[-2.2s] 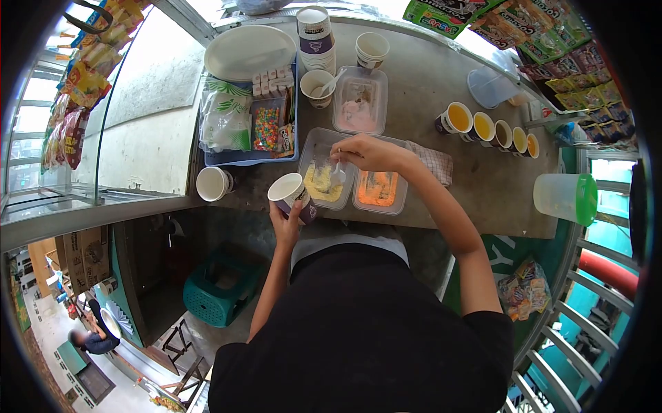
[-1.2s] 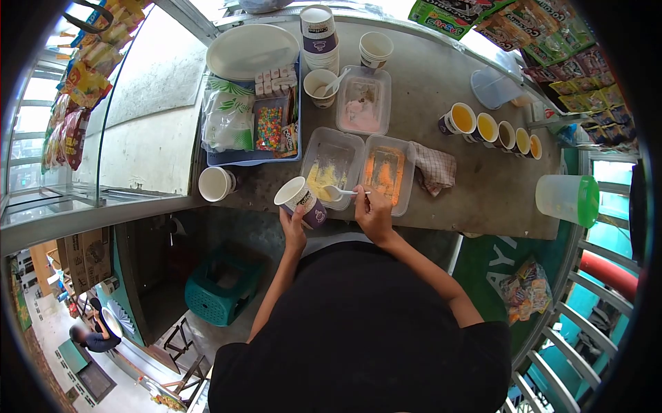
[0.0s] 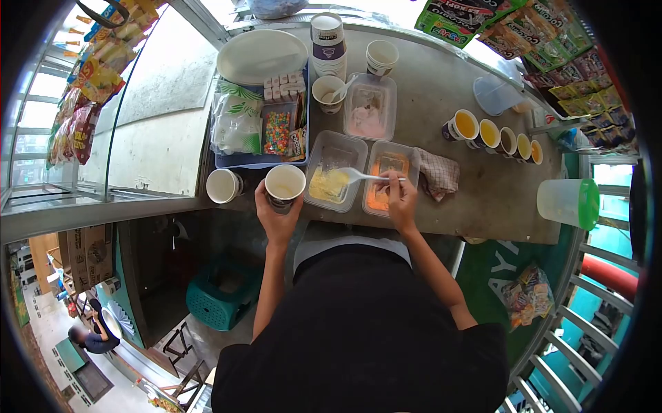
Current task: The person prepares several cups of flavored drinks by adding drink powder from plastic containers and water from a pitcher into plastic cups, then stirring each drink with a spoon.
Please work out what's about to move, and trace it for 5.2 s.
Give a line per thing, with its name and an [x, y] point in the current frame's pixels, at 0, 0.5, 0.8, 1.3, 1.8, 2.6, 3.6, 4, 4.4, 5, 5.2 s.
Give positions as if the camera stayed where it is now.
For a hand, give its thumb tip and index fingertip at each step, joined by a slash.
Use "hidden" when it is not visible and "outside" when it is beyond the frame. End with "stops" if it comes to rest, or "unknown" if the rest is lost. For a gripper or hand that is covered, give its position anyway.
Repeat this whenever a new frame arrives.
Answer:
purple and white paper cup: [284, 187] [288, 185] [288, 185] [289, 184] [291, 185] [288, 186] [280, 203] [326, 171] [360, 181] [337, 167] [353, 152]
white plastic scooping spoon: [361, 177] [353, 172] [340, 169] [353, 170] [348, 165] [333, 188] [350, 180] [366, 166] stops
pair of white plastic spoons: [339, 90] [339, 90] [339, 90] [339, 90] [339, 90] [339, 90] [339, 90] [339, 90] [339, 90] [378, 78] [402, 142]
left hand: [301, 194]/[271, 179] [301, 192]/[273, 176] [301, 194]/[275, 178] [302, 191]/[276, 177] [304, 191]/[277, 177] [302, 192]/[274, 180] [308, 209]/[271, 193] [350, 186]/[318, 159] [361, 191]/[348, 158] [340, 184]/[324, 147] [358, 170]/[342, 133]
right hand: [391, 174]/[379, 177] [382, 173]/[372, 172] [361, 175]/[353, 170] [379, 173]/[371, 171] [375, 169]/[366, 166] [356, 183]/[348, 185] [378, 177]/[370, 171] [413, 174]/[422, 164] [384, 123]/[391, 115] [409, 76]/[405, 74] [431, 133]/[428, 119]

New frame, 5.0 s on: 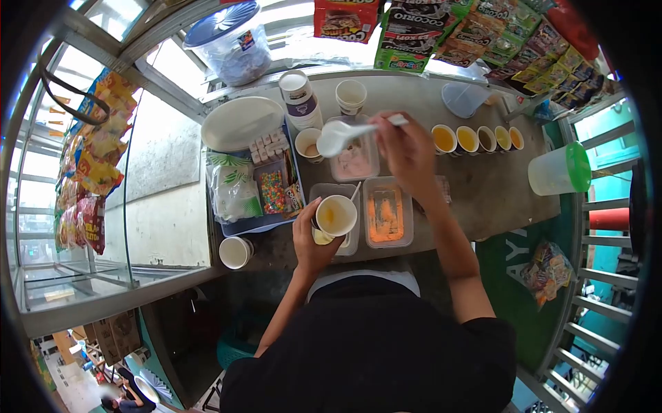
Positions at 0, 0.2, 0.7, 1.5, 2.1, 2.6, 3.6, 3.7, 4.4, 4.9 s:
purple and white paper cup: [335, 217] [346, 200] [460, 192] [495, 183] [503, 189] [519, 194] [517, 194] [516, 195] [526, 197] [502, 191]
pair of white plastic spoons: [352, 132] [385, 188] [469, 189] [498, 182] [505, 191] [522, 200] [518, 201] [517, 202] [529, 205] [505, 193]
plastic pitcher with green lid: [560, 170] [560, 170] [560, 170] [560, 169] [567, 171] [576, 175] [577, 173] [578, 173] [575, 180] [564, 177]
left hand: [341, 230]/[319, 202] [354, 214]/[332, 186] [462, 205]/[451, 175] [497, 197]/[491, 170] [503, 203]/[500, 175] [519, 209]/[520, 180] [517, 209]/[518, 181] [515, 210]/[517, 182] [524, 212]/[527, 182] [504, 204]/[501, 178]
right hand: [378, 125]/[375, 123] [409, 174]/[404, 162] [547, 192]/[549, 185] [586, 166]/[580, 161] [582, 167]/[584, 155] [585, 177]/[593, 159] [575, 183]/[585, 164] [576, 183]/[586, 163] [583, 177]/[586, 164] [583, 175]/[579, 172]

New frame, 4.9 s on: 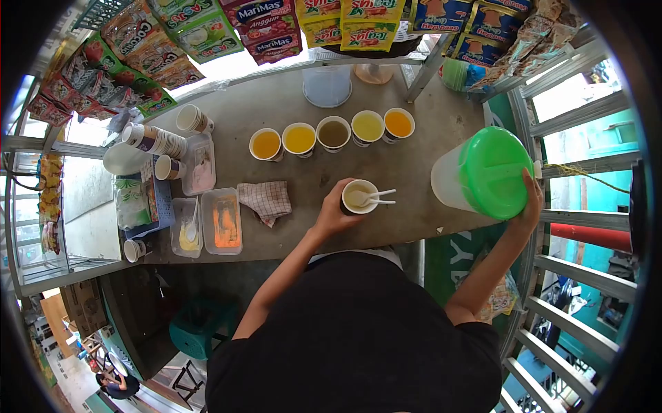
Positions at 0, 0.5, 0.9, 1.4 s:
right hand: [525, 171]/[520, 165] [527, 231]/[531, 237] [373, 201]/[378, 181] [368, 193]/[367, 187]

